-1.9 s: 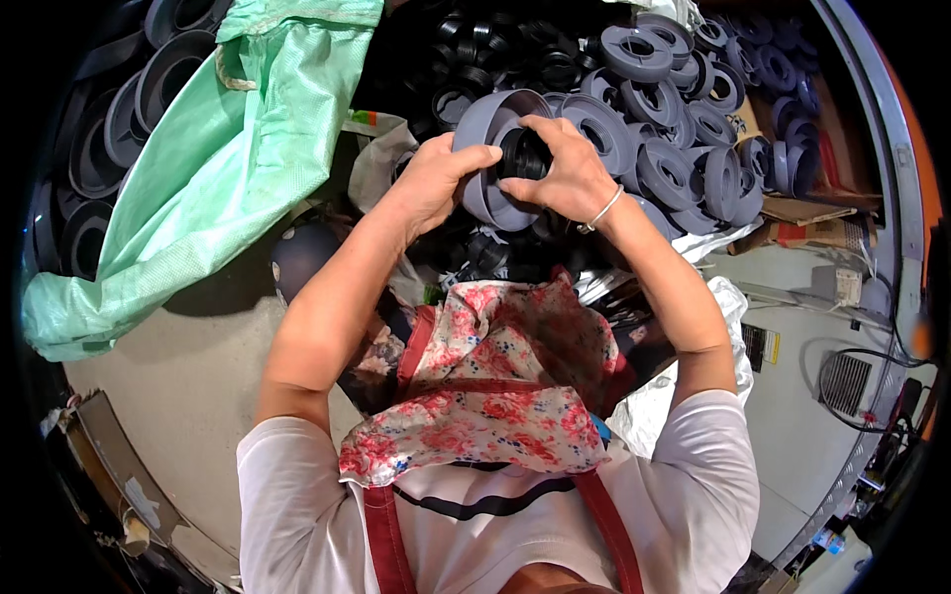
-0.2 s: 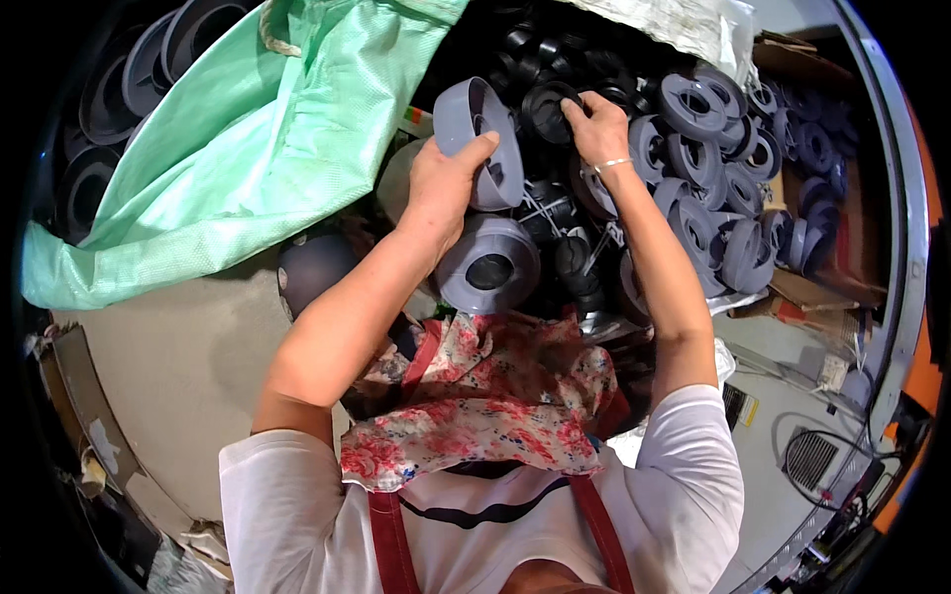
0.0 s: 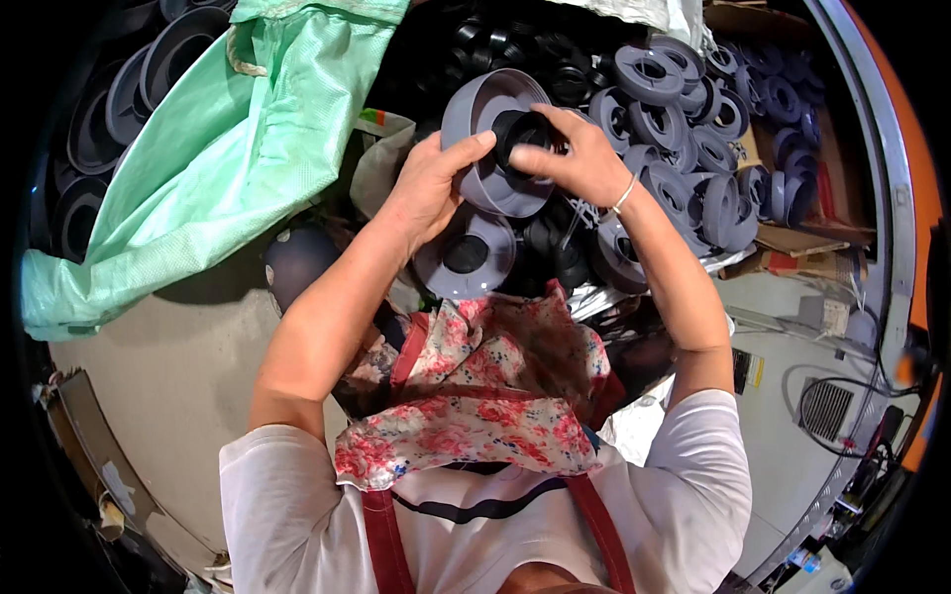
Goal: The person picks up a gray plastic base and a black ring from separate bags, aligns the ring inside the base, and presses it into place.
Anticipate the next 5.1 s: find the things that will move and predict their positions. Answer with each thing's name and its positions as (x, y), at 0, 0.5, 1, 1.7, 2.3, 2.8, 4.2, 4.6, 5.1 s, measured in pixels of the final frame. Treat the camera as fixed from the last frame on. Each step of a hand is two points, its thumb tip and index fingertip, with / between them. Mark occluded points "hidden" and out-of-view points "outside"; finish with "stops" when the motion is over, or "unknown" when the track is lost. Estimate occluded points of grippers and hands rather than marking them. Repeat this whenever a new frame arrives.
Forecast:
gray plastic base: (498, 143) (528, 190) (454, 198) stops
black plastic ring: (525, 143) (546, 191) hidden hidden hidden hidden hidden hidden hidden
gray plastic base: hidden (588, 157) (579, 142) (448, 128) (543, 172) (550, 192) (592, 130) (584, 124) (598, 145)
black plastic ring: hidden hidden hidden (537, 109) (561, 173) (568, 198) (604, 139) (600, 125) (610, 148)
left hand: (489, 135)/(498, 129) (515, 179)/(526, 167) (512, 204)/(480, 168) (466, 108)/(456, 118) (522, 144)/(535, 155) (529, 162)/(548, 169) (594, 135)/(587, 113) (584, 134)/(578, 124) (580, 118)/(588, 133)
right hand: (518, 158)/(530, 119) (537, 221)/(550, 142) (561, 182)/(576, 159) (542, 108)/(548, 101) (562, 208)/(565, 131) (581, 223)/(558, 156) (584, 166)/(608, 136) (582, 142)/(581, 138) (610, 174)/(590, 141)

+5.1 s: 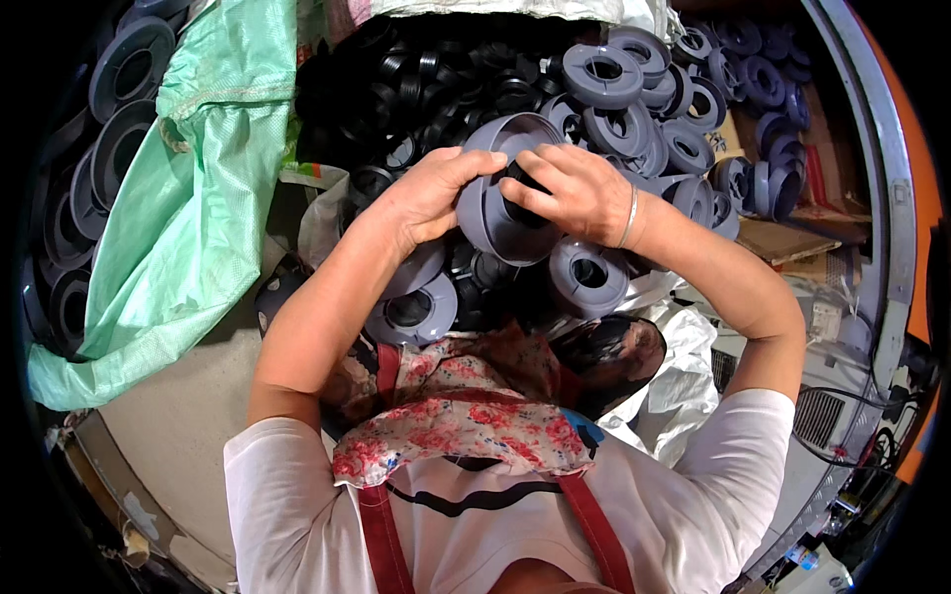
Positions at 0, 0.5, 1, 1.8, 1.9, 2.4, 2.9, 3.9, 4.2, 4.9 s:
gray plastic base: (514, 189) (431, 119) (415, 136) stops
black plastic ring: (528, 190) (422, 116) (424, 124) (427, 137) stops
gray plastic base: (602, 74) (601, 69) (505, 124) (512, 134) (517, 143) (467, 145) (503, 239) stops
black plastic ring: hidden hidden hidden (533, 132) (536, 147) (525, 195) (514, 241) stops
gray plastic base: hidden hidden (618, 118) (618, 118) (618, 118) (628, 124) (449, 107) (528, 153) (517, 137) (469, 175)
black plastic ring: hidden hidden hidden hidden hidden hidden (496, 89) (546, 157) (540, 135) (501, 157)
gray plastic base: hidden hidden hidden hidden hidden (576, 121) (576, 121) (576, 121) (576, 121) (570, 142)
left hand: (498, 155)/(514, 167) (480, 168)/(436, 100) (461, 119)/(467, 114) (500, 132)/(504, 122) (506, 140)/(511, 130) (495, 188)/(457, 126) (452, 103)/(463, 110) (505, 125)/(522, 135) (522, 143)/(525, 128) (523, 193)/(516, 168)
right hand: (544, 207)/(512, 179) (557, 110)/(578, 68) (557, 60)/(534, 84) (531, 167)/(537, 88) (538, 180)/(534, 103) (580, 125)/(610, 92) (498, 102)/(512, 81) (562, 189)/(533, 119) (544, 123)/(548, 167) (590, 126)/(603, 103)

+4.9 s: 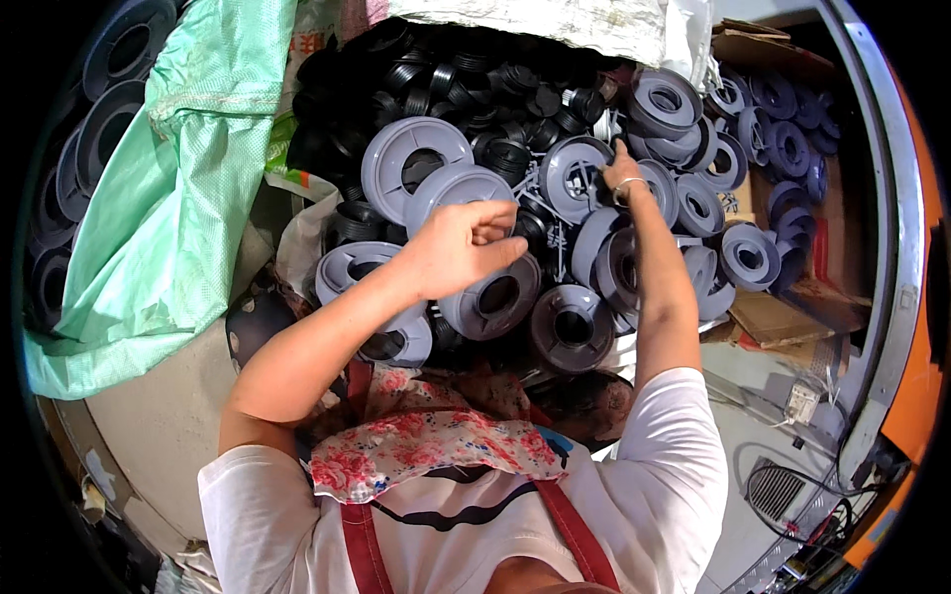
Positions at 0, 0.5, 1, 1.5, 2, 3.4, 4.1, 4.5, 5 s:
black plastic ring: (498, 207) (467, 219) (467, 219) (467, 219) (467, 219) (467, 219) hidden hidden hidden
gray plastic base: (578, 178) (511, 115) (490, 86) (529, 171) (537, 206) (526, 286) stops
black plastic ring: hidden hidden (562, 82) (547, 178) hidden (530, 289) stops
gray plastic base: (664, 102) (664, 102) (664, 102) (664, 102) (664, 102) (453, 126) (534, 182) (524, 145) (468, 239)
black plastic ring: hidden hidden hidden hidden hidden hidden (543, 200) (541, 178) (452, 229)
gray plastic base: hidden hidden hidden hidden (649, 203) (649, 203) hidden hidden (522, 139)
left hand: (517, 250)/(513, 216) (499, 144)/(484, 115) (516, 142)/(475, 90) (510, 158)/(523, 159) (516, 293)/(521, 191) (467, 129)/(448, 117) (503, 178)/(525, 179) (514, 233)/(504, 164) (477, 131)/(471, 130)
right hand: (602, 166)/(619, 143) (576, 80)/(569, 94) (578, 124)/(586, 115) (565, 215)/(546, 134) (607, 131)/(635, 109) (555, 128)/(563, 128) (567, 214)/(527, 174) (584, 138)/(544, 212) (553, 207)/(554, 155)

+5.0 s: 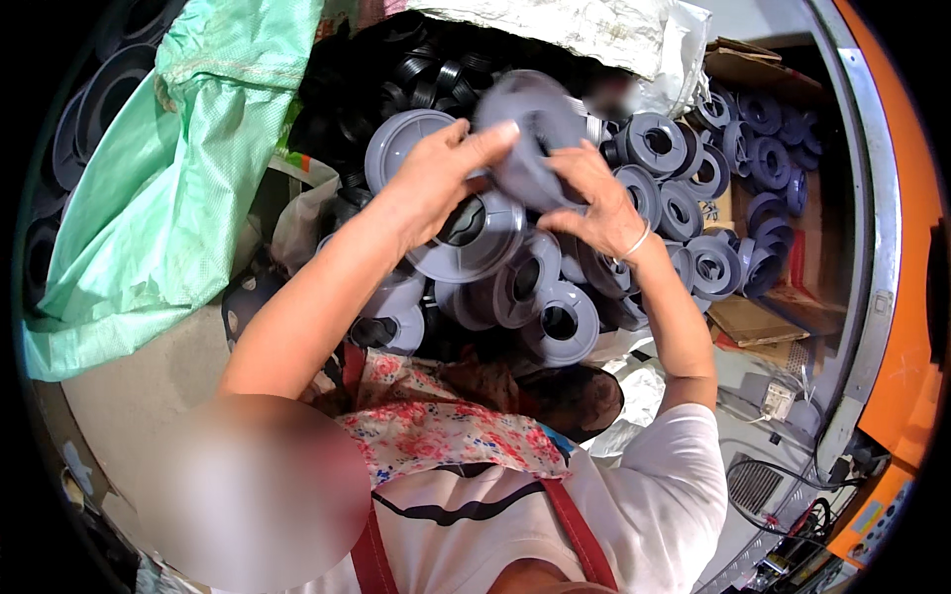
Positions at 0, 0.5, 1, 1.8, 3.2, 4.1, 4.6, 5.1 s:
gray plastic base: (532, 140) (474, 101) (530, 168) (532, 165) (368, 112) stops
black plastic ring: hidden (569, 149) (558, 161) (561, 161) (364, 99) stops
gray plastic base: hidden hidden hidden hidden (493, 110) (519, 153) (523, 190) (528, 121)
black plastic ring: hidden hidden hidden hidden (574, 114) (559, 148) (552, 183) hidden
left hand: (493, 127)/(483, 126) (489, 105)/(480, 93) (517, 158)/(524, 151) (542, 207)/(533, 146) (499, 109)/(503, 107) (502, 129)/(531, 126) (512, 155)/(537, 152) (535, 191)/(509, 91)
right hand: (553, 206)/(558, 157) (563, 155)/(572, 148) (546, 201)/(573, 115) (552, 193)/(561, 170) (595, 132)/(593, 116) (567, 127)/(587, 99) (571, 221)/(543, 131) (572, 135)/(540, 188)

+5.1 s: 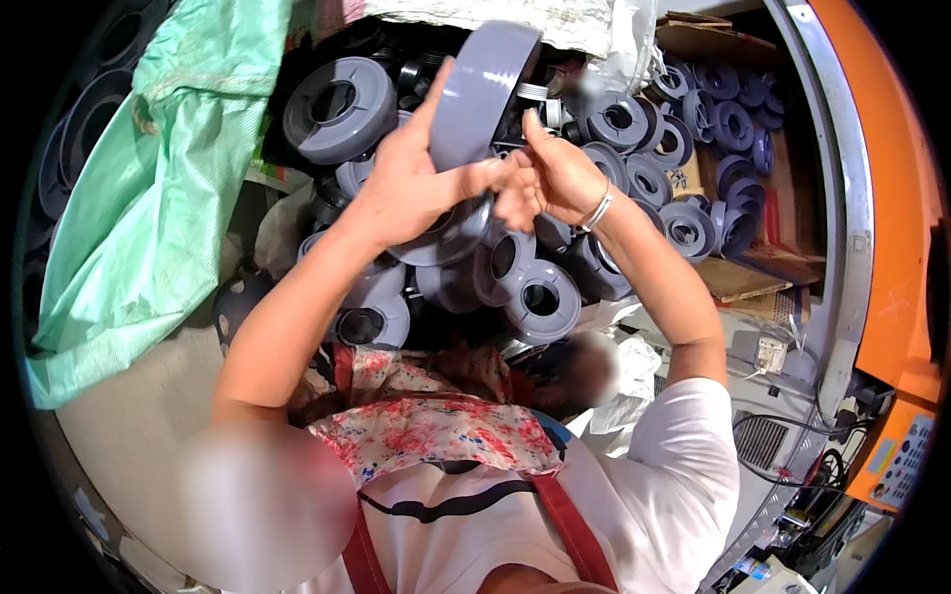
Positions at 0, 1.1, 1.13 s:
gray plastic base: (484, 98) (364, 66) (364, 66)
left hand: (498, 163)/(466, 78) (474, 87)/(461, 74) (479, 95)/(461, 75)
right hand: (529, 113)/(505, 168) (560, 148)/(588, 141) (561, 139)/(584, 134)

